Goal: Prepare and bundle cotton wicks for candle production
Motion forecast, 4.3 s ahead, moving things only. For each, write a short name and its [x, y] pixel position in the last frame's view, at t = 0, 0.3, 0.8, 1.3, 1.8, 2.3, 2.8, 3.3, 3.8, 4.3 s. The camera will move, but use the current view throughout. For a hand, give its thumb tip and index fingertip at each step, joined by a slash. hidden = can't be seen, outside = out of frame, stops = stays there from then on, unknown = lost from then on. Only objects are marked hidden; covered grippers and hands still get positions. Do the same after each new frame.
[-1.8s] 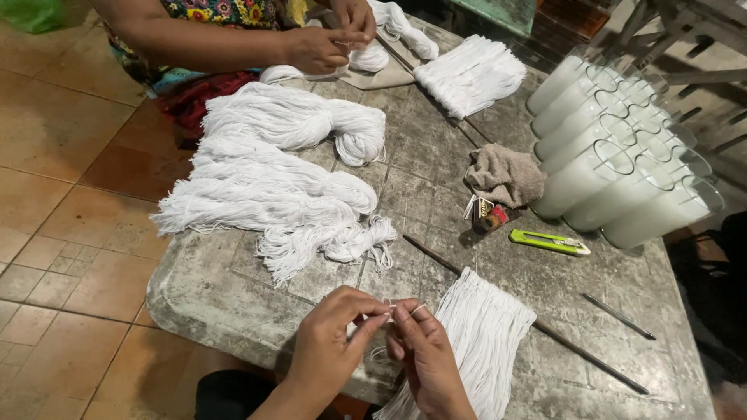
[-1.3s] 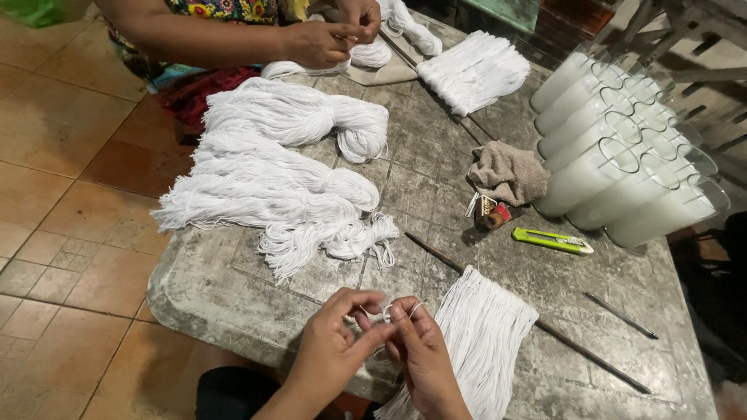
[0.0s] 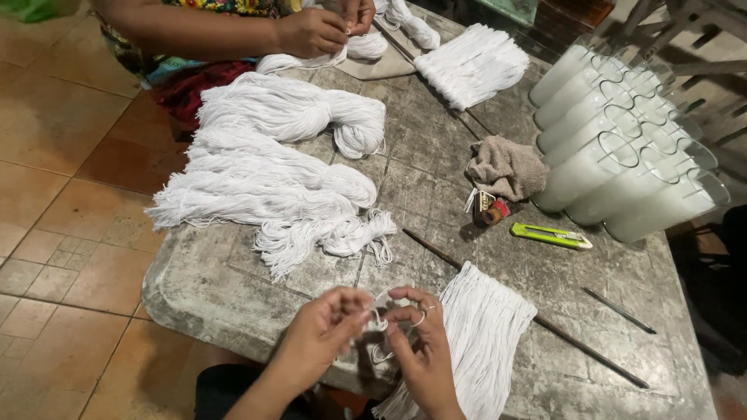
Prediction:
thin white cotton tying string: [385, 320] [388, 309] [386, 321] [396, 330] [388, 323] [396, 328] [398, 336] [395, 333] [393, 327] [393, 326]
left hand: [362, 317]/[371, 310] [378, 326]/[375, 310] [373, 307]/[370, 305] [372, 318]/[389, 301] [374, 314]/[359, 288] [388, 328]/[394, 327] [379, 346]/[384, 340] [358, 341]/[362, 345] [384, 318]/[387, 307] [380, 309]/[380, 299]
right hand: [388, 327]/[384, 324] [391, 317]/[384, 318] [382, 332]/[376, 330] [411, 332]/[400, 348] [408, 319]/[393, 327] [404, 322]/[385, 308] [412, 321]/[396, 318] [423, 312]/[407, 310] [414, 319]/[401, 323] [399, 320]/[396, 329]

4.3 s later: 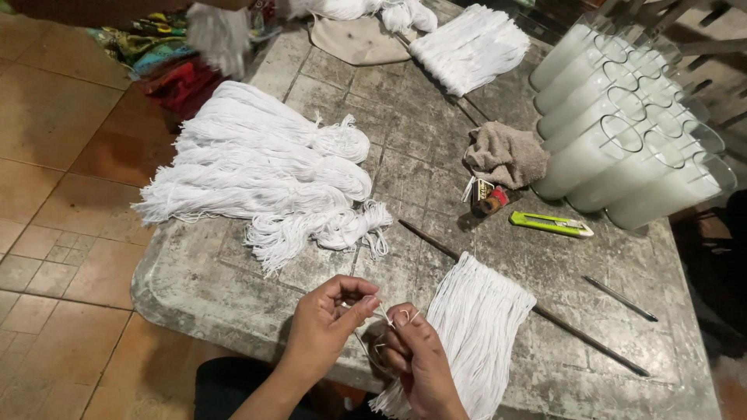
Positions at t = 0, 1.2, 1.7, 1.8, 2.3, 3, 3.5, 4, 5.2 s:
thin white cotton tying string: [389, 320] [396, 319] [397, 319] [399, 319] [405, 322] [387, 319] [382, 320] [374, 314] [381, 313]
left hand: [376, 303]/[376, 292] [397, 329]/[393, 317] [384, 323]/[388, 330] [385, 330]/[390, 338] [389, 317]/[389, 316] [373, 302]/[376, 321] [369, 302]/[376, 310] [362, 295]/[367, 302] [378, 326]/[378, 315]
right hand: [396, 313]/[393, 322] [407, 317]/[390, 293] [421, 307]/[400, 294] [423, 306]/[403, 292] [445, 301]/[438, 270] [408, 292]/[407, 300] [400, 290]/[388, 301] [365, 323]/[384, 293] [394, 284]/[371, 282]

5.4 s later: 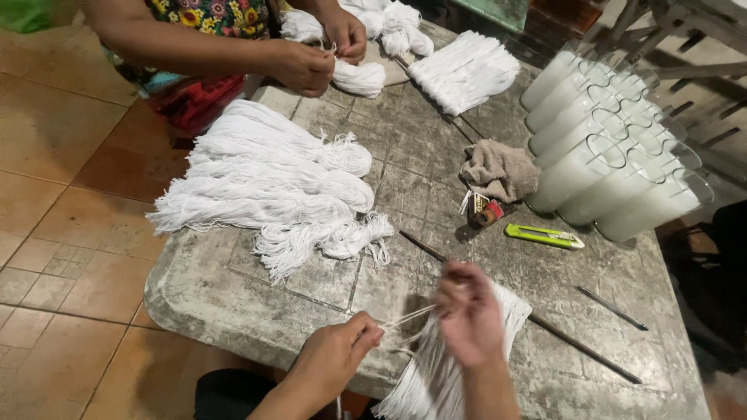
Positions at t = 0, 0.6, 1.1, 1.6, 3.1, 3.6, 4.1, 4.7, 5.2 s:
thin white cotton tying string: [409, 318] [397, 296] [387, 297] [402, 294] [413, 269] [406, 276] [416, 283] [432, 294] [389, 291]
small loose bundle of white wicks: [322, 240] [323, 241] [319, 247] [318, 257] [322, 254] stops
left hand: [379, 335]/[373, 344] [363, 255]/[366, 233] [360, 261]/[364, 245] [364, 267]/[359, 265] [456, 332]/[461, 320] [384, 269]/[386, 264] [373, 250]/[375, 247] [339, 293]/[358, 283] [307, 264]/[314, 245]
right hand: [465, 270]/[461, 271] [397, 263]/[395, 257] [385, 268]/[391, 271] [397, 256]/[400, 260] [396, 265]/[395, 268] [402, 263]/[403, 266] unknown

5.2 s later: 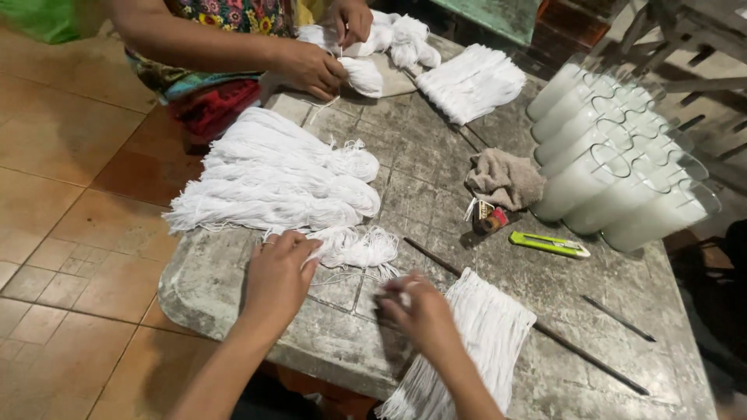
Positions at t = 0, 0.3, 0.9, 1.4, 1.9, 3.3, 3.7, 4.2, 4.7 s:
thin white cotton tying string: [391, 288] [331, 277] [362, 284] [383, 295] [381, 291] [404, 272] [406, 287] [428, 317] [412, 307]
left hand: [313, 260]/[319, 243] [299, 277]/[303, 267] [357, 289]/[359, 287] [372, 308]/[374, 303] [369, 298]/[374, 281] [315, 284]/[315, 284] [365, 304]/[362, 296] [423, 343]/[417, 341] [396, 325]/[393, 318]
right hand: [385, 302]/[386, 290] [336, 281]/[340, 277] [364, 289]/[367, 288] [387, 285]/[385, 290] [379, 294]/[377, 305] [494, 267]/[504, 268] [462, 267]/[438, 283] [445, 288]/[395, 278] [399, 327]/[396, 318]

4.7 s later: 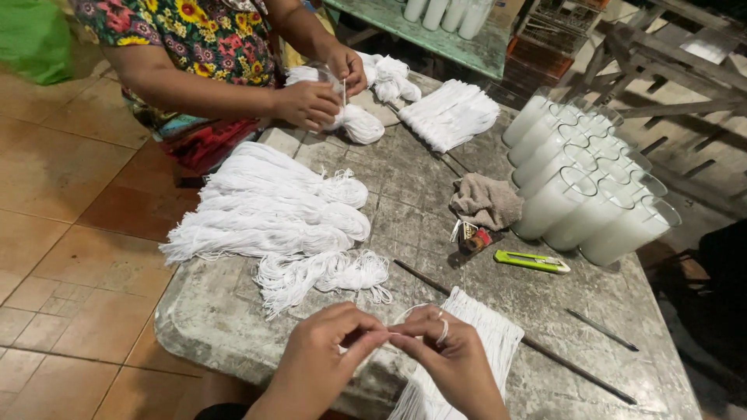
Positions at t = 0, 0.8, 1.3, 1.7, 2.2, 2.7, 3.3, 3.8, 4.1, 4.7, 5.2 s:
thin white cotton tying string: [403, 324] [392, 317] [387, 348] [383, 344] [406, 324] [401, 323] [393, 323] [394, 325] [390, 334] [381, 332] [382, 318]
left hand: [389, 341]/[385, 335] [379, 329]/[382, 330] [391, 342]/[389, 342] [382, 336]/[392, 325] [410, 350]/[401, 336] [398, 329]/[394, 321] [379, 317]/[382, 313] [391, 331]/[390, 320] [382, 326]/[380, 329] [361, 313]/[351, 304] [366, 307]/[359, 298]
right hand: [392, 344]/[388, 336] [396, 316]/[394, 305] [394, 358]/[400, 349] [396, 340]/[399, 340] [400, 315]/[400, 315] [397, 322]/[397, 318] [400, 324]/[399, 320] [399, 321]/[392, 323] [391, 321]/[393, 335] [388, 332]/[387, 337] [395, 322]/[387, 325]

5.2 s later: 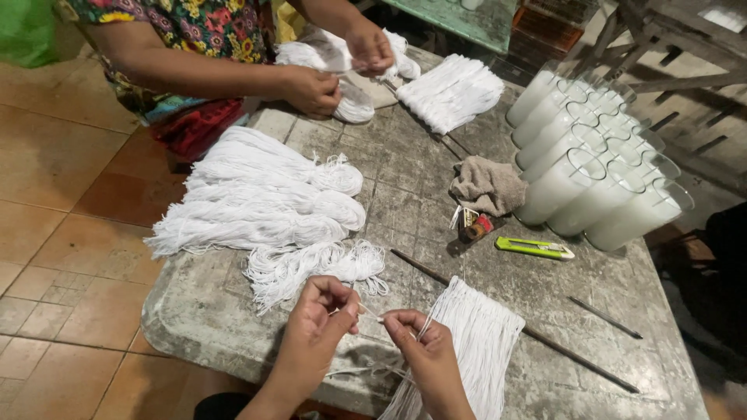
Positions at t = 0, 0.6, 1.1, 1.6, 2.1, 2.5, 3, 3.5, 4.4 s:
thin white cotton tying string: [376, 318] [365, 226] [326, 39] outside outside outside outside outside [411, 218]
left hand: [357, 308]/[350, 298] [357, 205]/[342, 195] outside outside outside outside outside outside [360, 247]/[354, 272]
right hand: [390, 321]/[382, 323] [373, 263]/[366, 247] [289, 113]/[307, 86] outside outside outside outside outside [491, 155]/[468, 151]

